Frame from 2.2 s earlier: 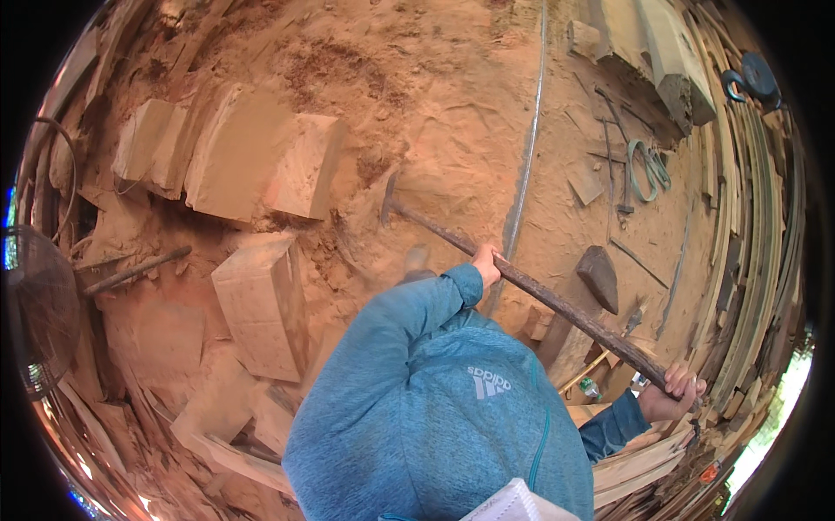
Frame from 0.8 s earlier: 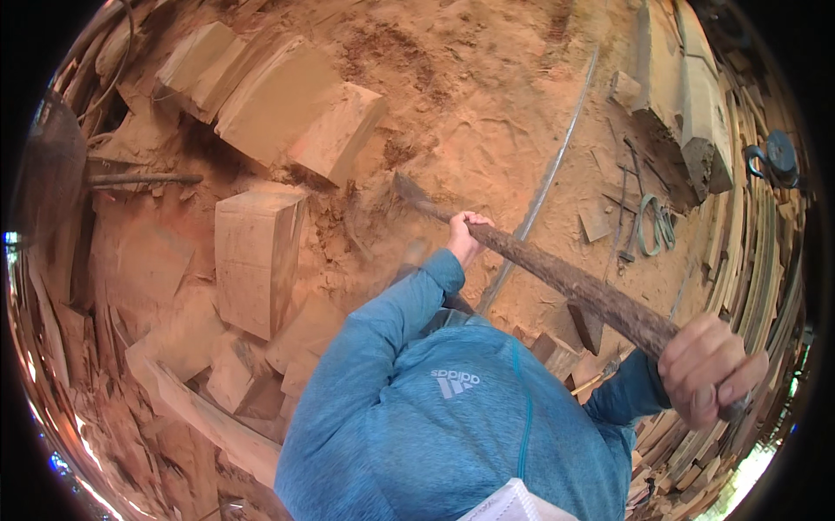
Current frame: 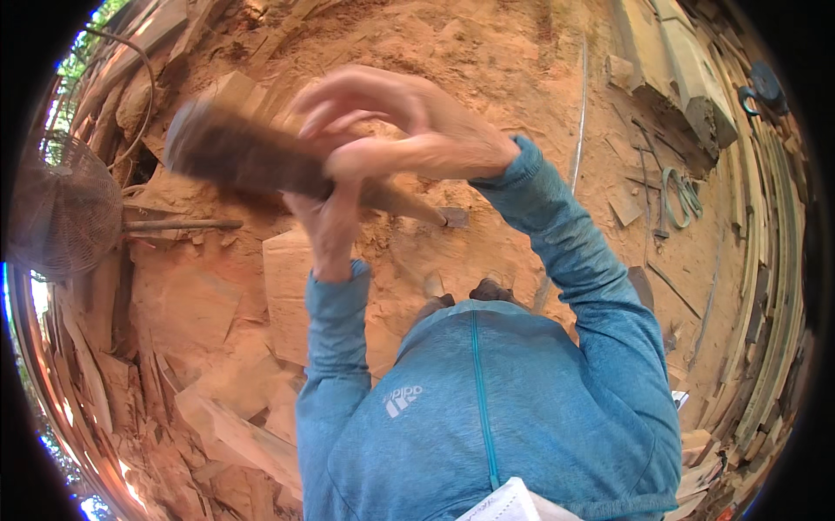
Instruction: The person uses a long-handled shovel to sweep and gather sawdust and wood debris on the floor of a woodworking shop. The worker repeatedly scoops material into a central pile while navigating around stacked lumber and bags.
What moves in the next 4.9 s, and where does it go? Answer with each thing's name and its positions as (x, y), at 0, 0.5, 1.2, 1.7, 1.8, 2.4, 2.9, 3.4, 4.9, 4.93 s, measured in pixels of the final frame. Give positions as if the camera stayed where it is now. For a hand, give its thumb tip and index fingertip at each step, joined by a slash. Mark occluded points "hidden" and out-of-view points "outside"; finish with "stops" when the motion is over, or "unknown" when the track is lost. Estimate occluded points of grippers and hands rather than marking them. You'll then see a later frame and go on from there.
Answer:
long wooden-handled shovel: (372, 193) (383, 260) (389, 233) (399, 184) (403, 182) (378, 261) (369, 272) (412, 255) (494, 185) (493, 189)
left hand: (354, 151)/(337, 131) (242, 388)/(241, 344) (279, 313)/(272, 286) (299, 78)/(279, 78) (312, 72)/(294, 68) (234, 379)/(240, 378) (209, 418)/(225, 422) (231, 337)/(237, 342) (435, 255)/(424, 250) (437, 259)/(427, 254)
right hand: (356, 175)/(314, 111) (407, 231)/(396, 239) (404, 220)/(408, 223) (402, 216)/(401, 208) (400, 216)/(399, 206) (383, 252)/(380, 252) (379, 256)/(373, 259) (421, 242)/(418, 247) (498, 179)/(491, 188) (498, 181)/(493, 190)

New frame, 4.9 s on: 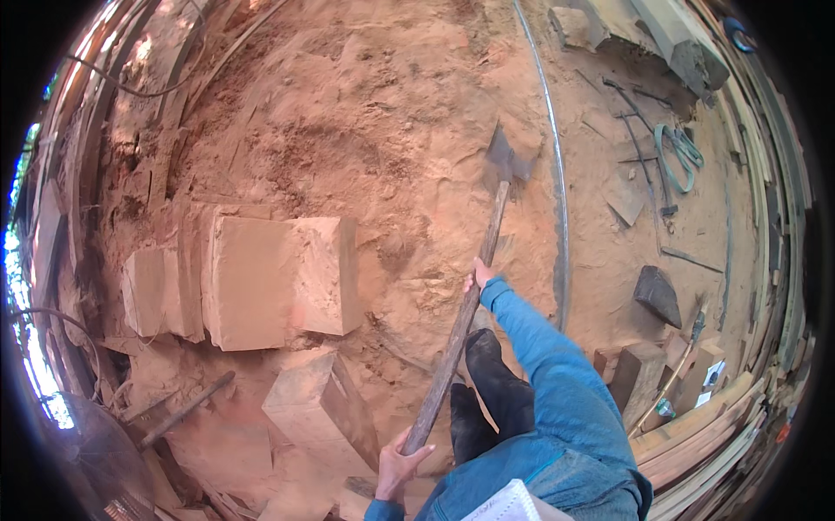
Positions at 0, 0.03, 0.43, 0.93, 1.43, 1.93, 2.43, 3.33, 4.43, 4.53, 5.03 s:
long wooden-handled shovel: (474, 293) (474, 298) (476, 310) (475, 327) (489, 256) (486, 222) (494, 250) (458, 388) (479, 318) (482, 314) (466, 220)
left hand: (431, 448)/(418, 432) (434, 448)/(423, 432) (440, 479)/(433, 461) (435, 486)/(420, 464) (445, 456)/(423, 417) (440, 420)/(427, 384) (475, 408)/(459, 377) outside/(427, 503) (504, 453)/(491, 450) (511, 449)/(500, 447) (514, 353)/(496, 351)
right hand: (476, 257)/(471, 271) (477, 259)/(473, 272) (462, 317)/(481, 308) (464, 311)/(466, 316) (477, 230)/(476, 238) (468, 204)/(472, 211) (492, 216)/(493, 223) (445, 401)/(447, 408) (468, 296)/(471, 307) (474, 294)/(477, 307) (460, 204)/(465, 218)

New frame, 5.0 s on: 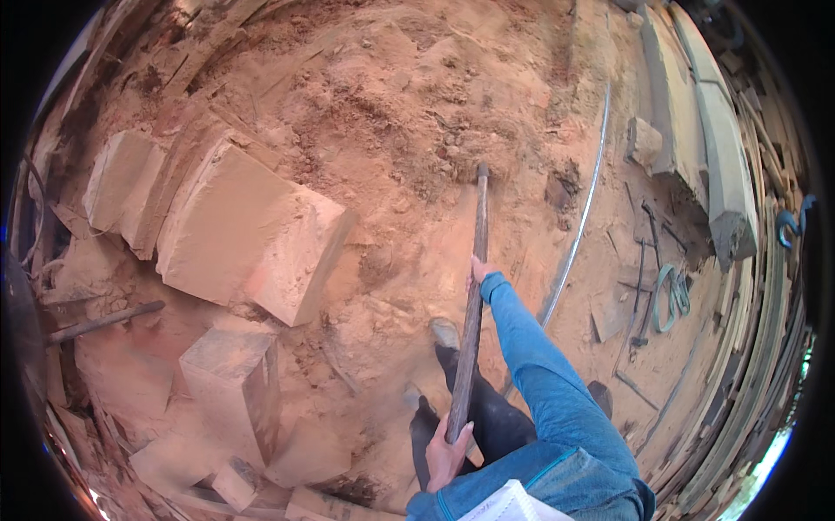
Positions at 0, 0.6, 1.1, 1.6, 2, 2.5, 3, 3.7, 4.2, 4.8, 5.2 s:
long wooden-handled shovel: (476, 280) (463, 284) (431, 418) (384, 519) outside outside outside outside outside (401, 502) (437, 507)
left hand: (471, 429)/(452, 418) (437, 423)/(427, 406) outside outside outside outside outside outside outside outside outside
right hand: (471, 257)/(469, 272) (460, 265)/(463, 274) (441, 341)/(446, 354) (356, 450)/(370, 454) outside outside outside outside outside (391, 431)/(403, 436) (453, 424)/(458, 433)

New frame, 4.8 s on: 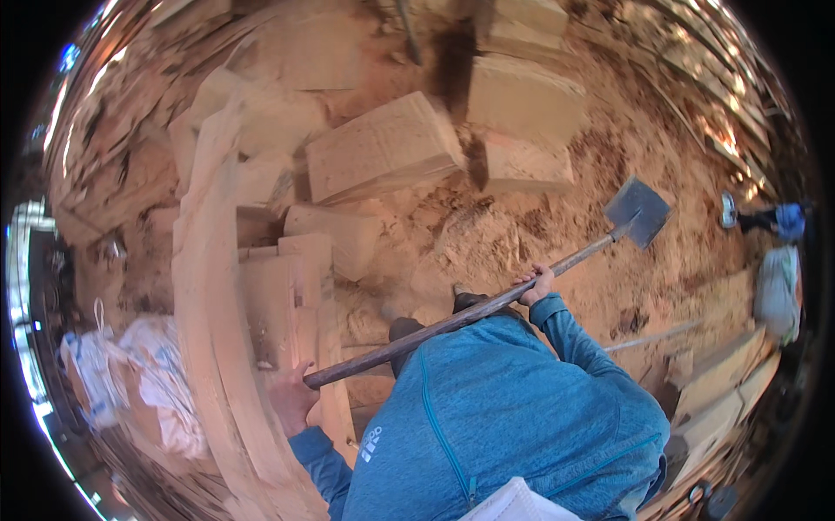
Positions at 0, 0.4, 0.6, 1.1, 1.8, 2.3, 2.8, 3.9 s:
long wooden-handled shovel: (519, 289) (512, 324) (474, 324) (364, 317) (403, 352) (437, 361) (422, 420) (455, 404)
left hand: (310, 380)/(310, 365) (289, 315)/(297, 297) (260, 337)/(269, 320) (202, 418)/(208, 409) (307, 482)/(313, 482) (372, 501)/(359, 486) outside outside/(415, 515)
right hand: (535, 262)/(537, 271) (529, 310)/(527, 316) (492, 308)/(489, 313) (376, 298)/(368, 307) (406, 329)/(406, 335) (442, 336)/(442, 339) (427, 387)/(426, 394) (459, 373)/(459, 382)

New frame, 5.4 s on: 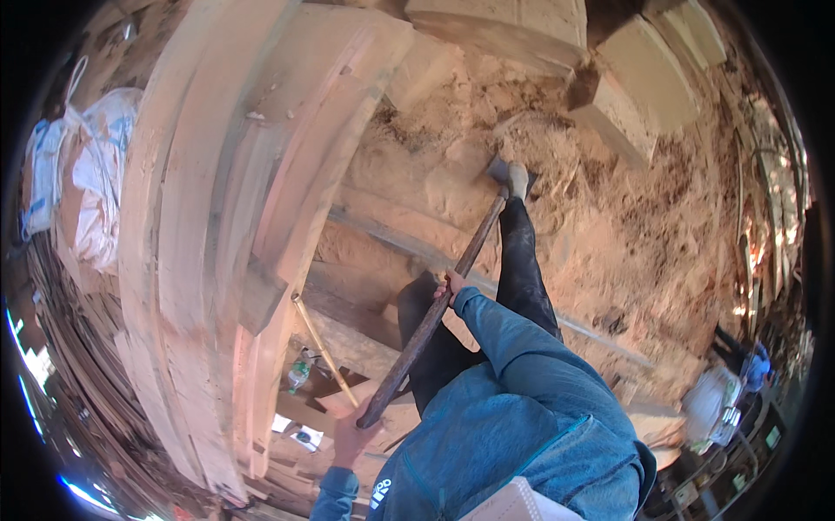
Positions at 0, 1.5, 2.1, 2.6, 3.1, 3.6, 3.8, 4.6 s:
long wooden-handled shovel: (444, 297) (482, 265) (491, 251) (497, 254) (507, 259) (490, 285) (463, 286) (105, 275)
left hand: (380, 424)/(368, 400) (422, 418)/(417, 396) (419, 407)/(415, 393) (428, 402)/(423, 387) (425, 418)/(418, 404) (388, 445)/(383, 433) (375, 450)/(368, 438) (309, 466)/(289, 451)
right hand: (445, 269)/(443, 278) (489, 234)/(490, 245) (491, 230)/(493, 240) (499, 225)/(503, 233) (510, 226)/(514, 236) (503, 230)/(506, 239) (473, 212)/(477, 225) (115, 205)/(120, 208)

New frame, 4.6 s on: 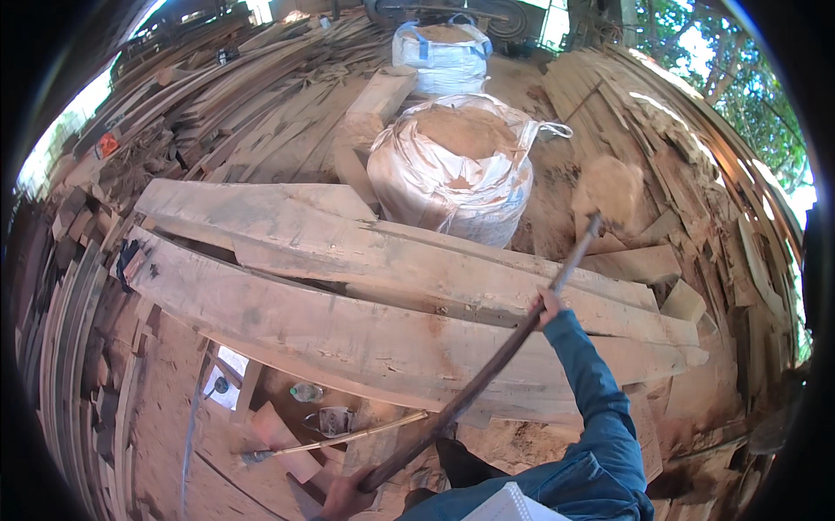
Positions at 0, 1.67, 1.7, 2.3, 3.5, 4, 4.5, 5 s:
long wooden-handled shovel: (536, 315) (498, 505) (503, 505) (505, 518) outside outside outside outside
left hand: (378, 493)/(377, 471) (314, 501)/(315, 493) (315, 497)/(317, 490) (401, 471)/(409, 467) (534, 478)/(554, 474) (516, 495)/(534, 490) outside/(534, 515) outside
right hand: (539, 286)/(540, 295) (551, 468)/(549, 477) (551, 472)/(549, 480) (559, 507)/(556, 513) outside outside outside outside

